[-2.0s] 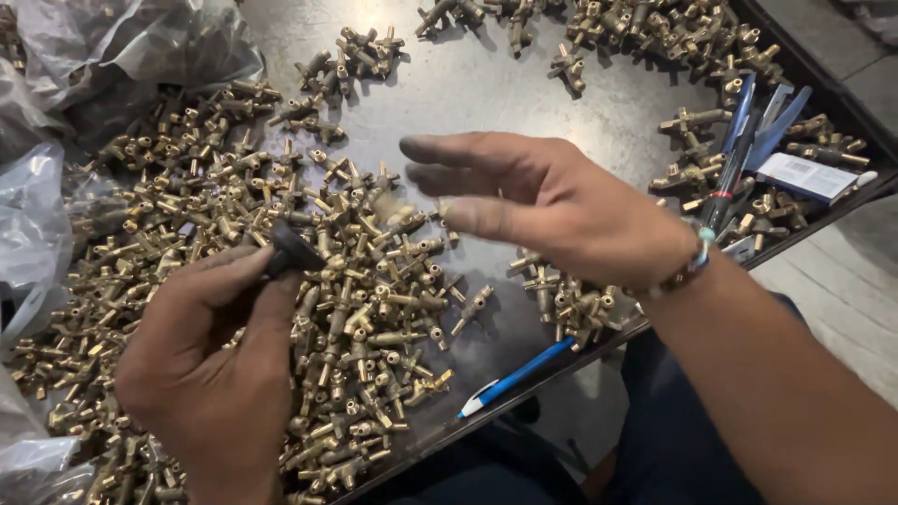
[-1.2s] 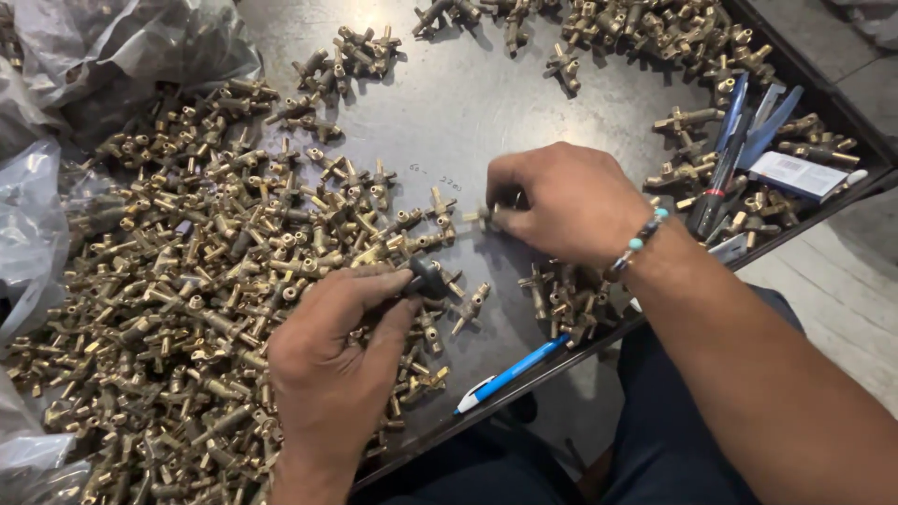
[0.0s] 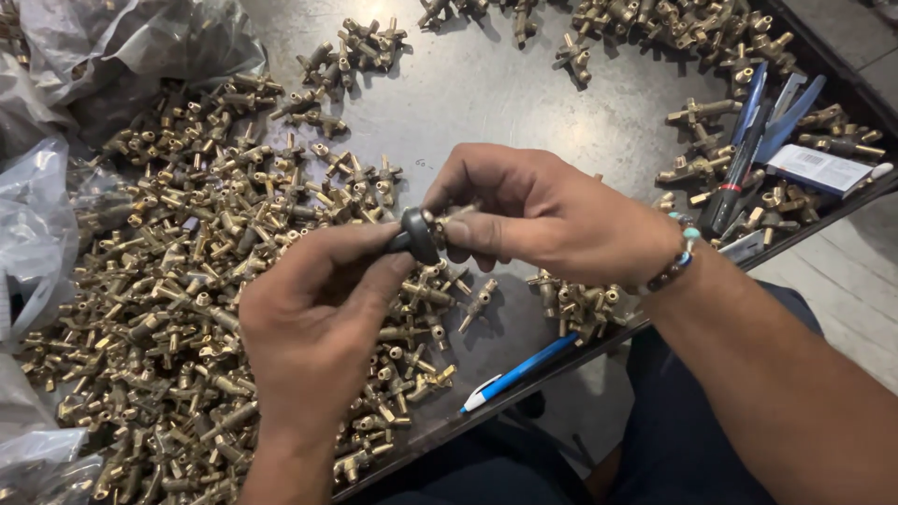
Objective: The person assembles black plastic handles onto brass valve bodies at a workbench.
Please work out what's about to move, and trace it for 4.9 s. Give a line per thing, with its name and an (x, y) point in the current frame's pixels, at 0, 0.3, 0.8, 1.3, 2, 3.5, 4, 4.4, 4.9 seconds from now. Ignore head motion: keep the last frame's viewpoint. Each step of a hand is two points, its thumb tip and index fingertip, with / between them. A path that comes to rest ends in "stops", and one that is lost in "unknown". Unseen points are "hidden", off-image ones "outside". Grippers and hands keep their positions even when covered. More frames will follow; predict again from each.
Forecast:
black plastic knob: (417, 237) (394, 217) (313, 238) (441, 298) (507, 221) (458, 195) (449, 200) (422, 170) (486, 205)
brass valve body: (448, 224) (433, 205) (423, 191) hidden hidden hidden hidden hidden hidden
brass valve body: hidden hidden hidden hidden hidden (489, 189) (513, 199) hidden hidden
left hand: (402, 259)/(392, 231) (384, 244)/(370, 212) (308, 259)/(281, 246) (423, 325)/(414, 297) (491, 246)/(483, 216) (442, 218)/(435, 194) (440, 215)/(429, 198) (412, 182)/(395, 175) (475, 222)/(459, 200)
right hand: (452, 225)/(432, 226) (436, 233)/(427, 224) (454, 189)/(459, 224) (555, 320)/(523, 313) (560, 253)/(549, 236) (487, 168)/(489, 179) (509, 171)/(502, 205) (566, 234)/(548, 196) (600, 235)/(598, 216)

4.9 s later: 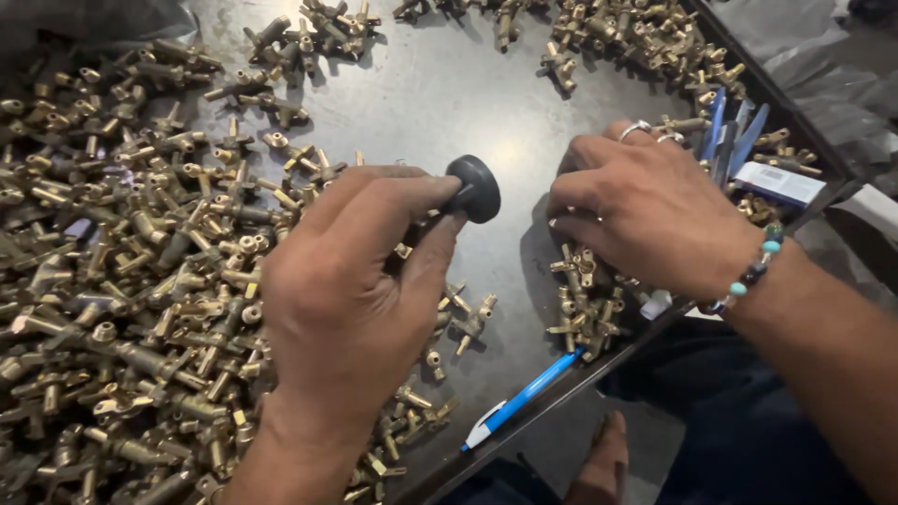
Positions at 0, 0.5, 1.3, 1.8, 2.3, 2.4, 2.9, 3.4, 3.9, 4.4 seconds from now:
black plastic knob: (471, 189) (485, 201) (473, 194) (437, 194) (443, 171) (405, 150) (453, 177) (507, 225) (491, 214) (484, 196)
brass valve body: hidden (535, 184) (510, 185) (478, 183) (489, 169) (496, 142) (511, 248) (511, 248) hidden hidden
brass valve body: hidden hidden hidden hidden hidden hidden hidden (600, 210) (544, 171) (522, 186)
left hand: (453, 212)/(440, 181) (466, 229)/(463, 189) (456, 218)/(446, 183) (418, 220)/(411, 184) (420, 191)/(406, 173) (389, 173)/(366, 157) (434, 203)/(421, 176) (483, 240)/(485, 222) (475, 238)/(474, 210) (464, 219)/(463, 194)
right hand: (557, 236)/(552, 216) (547, 191)/(565, 176) (550, 156)/(524, 181) (500, 202)/(482, 188) (512, 157)/(492, 192) (528, 145)/(504, 171) (620, 255)/(565, 229) (598, 231)/(590, 195) (560, 165)/(543, 157) (545, 189)/(528, 153)

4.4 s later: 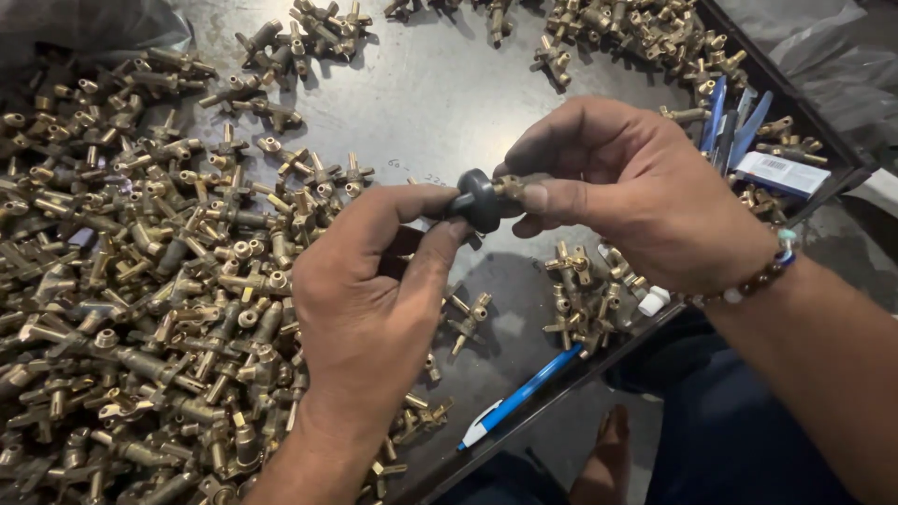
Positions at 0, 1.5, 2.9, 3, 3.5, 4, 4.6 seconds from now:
black plastic knob: (476, 201) (472, 202) (479, 219) (475, 216) (464, 208) (457, 224) (437, 196)
brass valve body: hidden hidden (521, 205) (518, 203) (504, 207) (496, 220) (481, 197)
left hand: (457, 224)/(455, 200) (457, 219)/(446, 204) (458, 236)/(449, 209) (453, 235)/(445, 212) (441, 228)/(432, 206) (435, 232)/(437, 211) (418, 210)/(405, 203)
right hand: (537, 192)/(520, 157) (523, 193)/(502, 145) (544, 221)/(525, 207) (546, 215)/(524, 202) (531, 222)/(514, 208) (502, 233)/(496, 206) (513, 195)/(500, 224)

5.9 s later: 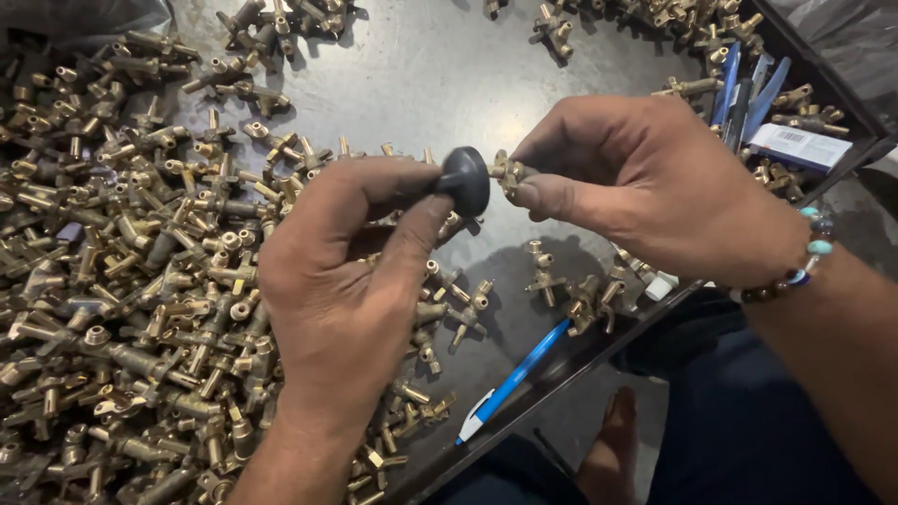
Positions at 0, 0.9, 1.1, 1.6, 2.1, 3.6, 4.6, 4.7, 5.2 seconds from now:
black plastic knob: (464, 182) (487, 184) (423, 146) (464, 177) (473, 184) (485, 192) (466, 180) (465, 180) (464, 189)
brass valve body: (511, 174) (520, 168) (507, 139) hidden hidden hidden hidden hidden hidden
brass valve body: (543, 276) (543, 276) (543, 276) (539, 255) (541, 130) (521, 182) hidden hidden hidden
brass valve body: hidden hidden hidden hidden hidden hidden (566, 258) (544, 227) (524, 207)
left hand: (442, 200)/(433, 172) (471, 204)/(456, 184) (407, 172)/(383, 158) (449, 202)/(431, 191) (456, 208)/(441, 186) (470, 213)/(468, 186) (451, 204)/(440, 186) stops
right hand: (520, 194)/(513, 182) (541, 176)/(523, 185) (541, 131)/(521, 144) (531, 284)/(570, 251) (570, 101)/(562, 104) (527, 165)/(513, 172) (566, 308)/(555, 255) (542, 270)/(548, 219) (533, 233)/(542, 198)

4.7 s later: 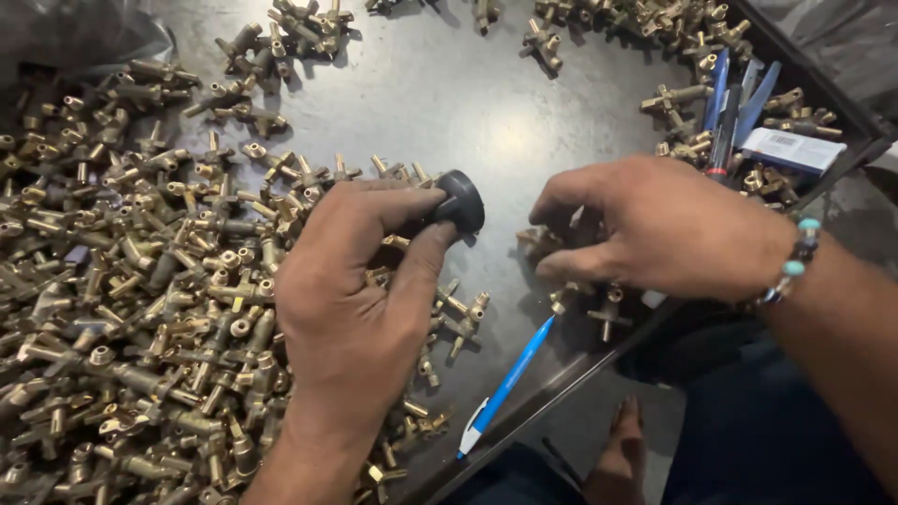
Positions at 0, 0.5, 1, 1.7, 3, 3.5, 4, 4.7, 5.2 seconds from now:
black plastic knob: (459, 202) (459, 211) (462, 217) (436, 221) (463, 204) (480, 213) (481, 198) (475, 195) (486, 199)
brass valve body: (542, 241) (522, 221) (495, 201) (463, 211) hidden hidden hidden hidden hidden
brass valve body: (568, 296) (568, 296) (568, 296) (568, 296) (542, 261) (538, 198) (528, 162) (508, 169) (508, 177)
left hand: (444, 227)/(430, 207) (441, 228)/(433, 204) (445, 239)/(435, 212) (414, 234)/(416, 213) (445, 235)/(434, 198) (462, 237)/(454, 205) (459, 227)/(449, 193) (455, 229)/(442, 193) (461, 233)/(451, 195)
right hand: (542, 284)/(546, 233) (532, 247)/(539, 211) (510, 227)/(496, 206) (481, 223)/(459, 188) (562, 275)/(535, 248) (540, 209)/(513, 200) (544, 162)/(517, 161) (533, 154)/(523, 187) (526, 166)/(514, 198)

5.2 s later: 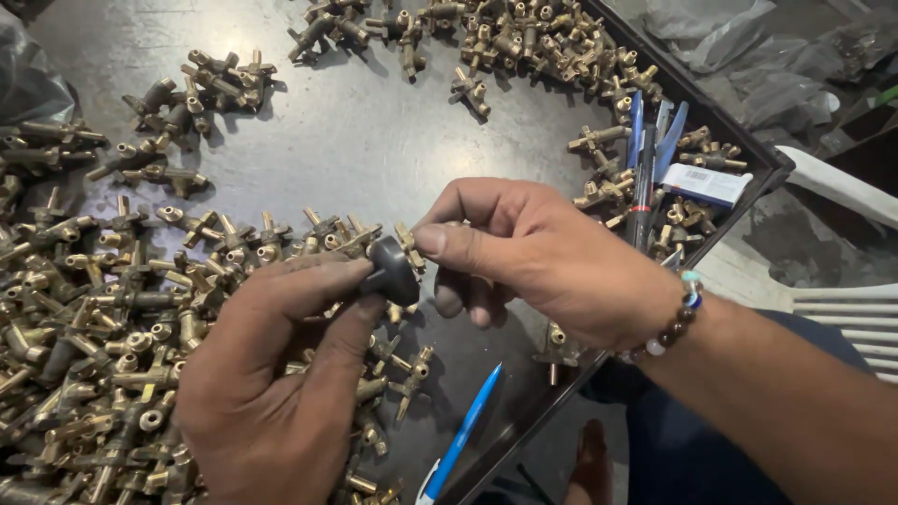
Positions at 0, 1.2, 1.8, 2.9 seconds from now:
black plastic knob: (391, 271) (358, 260) (346, 261) (347, 276)
brass valve body: (413, 245) (398, 239) (394, 237) (390, 266)
left hand: (369, 308)/(353, 272) (338, 294)/(317, 259) (326, 287)/(310, 259) (322, 294)/(315, 264)
right hand: (429, 234)/(425, 261) (418, 228)/(408, 251) (412, 226)/(407, 249) (399, 289)/(379, 259)

